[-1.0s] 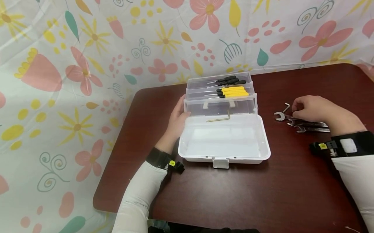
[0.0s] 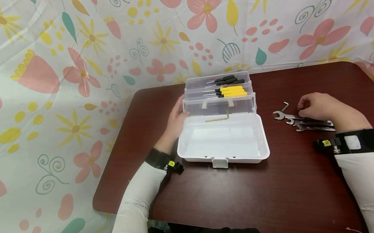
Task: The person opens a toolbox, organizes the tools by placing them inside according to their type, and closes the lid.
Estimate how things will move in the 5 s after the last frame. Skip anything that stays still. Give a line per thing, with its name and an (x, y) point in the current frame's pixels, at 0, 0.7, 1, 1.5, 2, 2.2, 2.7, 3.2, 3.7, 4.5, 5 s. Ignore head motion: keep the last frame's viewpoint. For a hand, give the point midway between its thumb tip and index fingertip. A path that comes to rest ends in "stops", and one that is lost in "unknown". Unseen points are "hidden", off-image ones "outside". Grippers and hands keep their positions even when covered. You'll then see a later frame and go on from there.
right hand: (307, 111) (304, 108) (299, 105) (296, 104) stops

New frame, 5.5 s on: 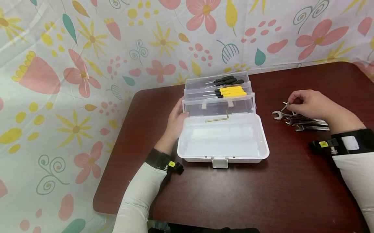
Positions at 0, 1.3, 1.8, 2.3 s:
silver hex key: (292, 111) (276, 102) (250, 104) hidden
right hand: (294, 106) (283, 101) (255, 107) (235, 108)

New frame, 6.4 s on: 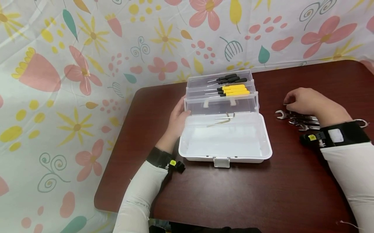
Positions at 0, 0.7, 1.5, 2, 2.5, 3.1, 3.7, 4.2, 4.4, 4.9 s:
small silver hex key: (285, 105) (285, 108) (279, 96) (269, 101) (265, 105) (261, 108) (253, 113) (252, 113) (251, 113) (249, 116)
right hand: (294, 104) (293, 106) (286, 96) (277, 98) (272, 101) (268, 105) (260, 114) (259, 114) (259, 115) (256, 117)

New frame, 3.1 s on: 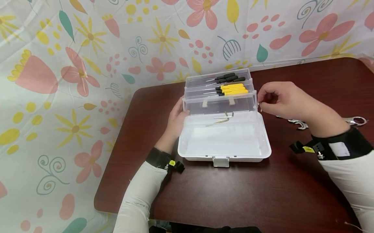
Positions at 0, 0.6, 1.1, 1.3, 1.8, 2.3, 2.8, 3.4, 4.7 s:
small silver hex key: (260, 107) (251, 112) (250, 112) (250, 113) (248, 115) (248, 115) (246, 114) (235, 116) (239, 118)
right hand: (266, 104) (259, 113) (258, 113) (257, 114) (255, 116) (254, 115) (253, 113) (243, 116) (263, 104)

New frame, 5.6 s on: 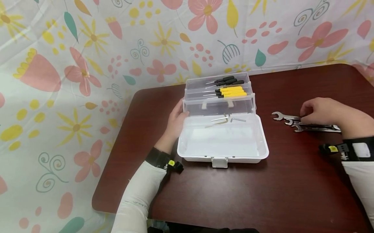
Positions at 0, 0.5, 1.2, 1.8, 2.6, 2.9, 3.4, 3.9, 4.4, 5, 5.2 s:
large combination wrench: (300, 119) (301, 119) (302, 118) (302, 117) (303, 115) (303, 113) (297, 107) (271, 114) (219, 123) (207, 144) (208, 147)
right hand: (308, 118) (307, 118) (307, 118) (307, 118) (306, 116) (305, 113) (298, 109) (268, 118) (223, 129) (214, 147) (214, 150)

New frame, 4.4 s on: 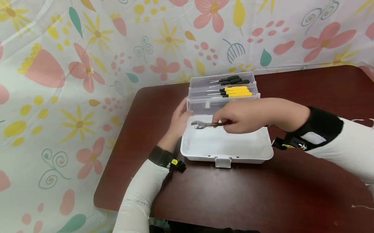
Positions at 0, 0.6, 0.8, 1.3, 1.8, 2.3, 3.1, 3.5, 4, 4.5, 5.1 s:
large combination wrench: (225, 124) (212, 144) (213, 147) (212, 145) (211, 146) (209, 148) (206, 150) (206, 150) (215, 146) (219, 143) (219, 143)
right hand: (228, 129) (218, 147) (218, 150) (218, 149) (218, 148) (218, 149) (214, 149) (214, 149) (217, 149) (267, 114) (314, 116)

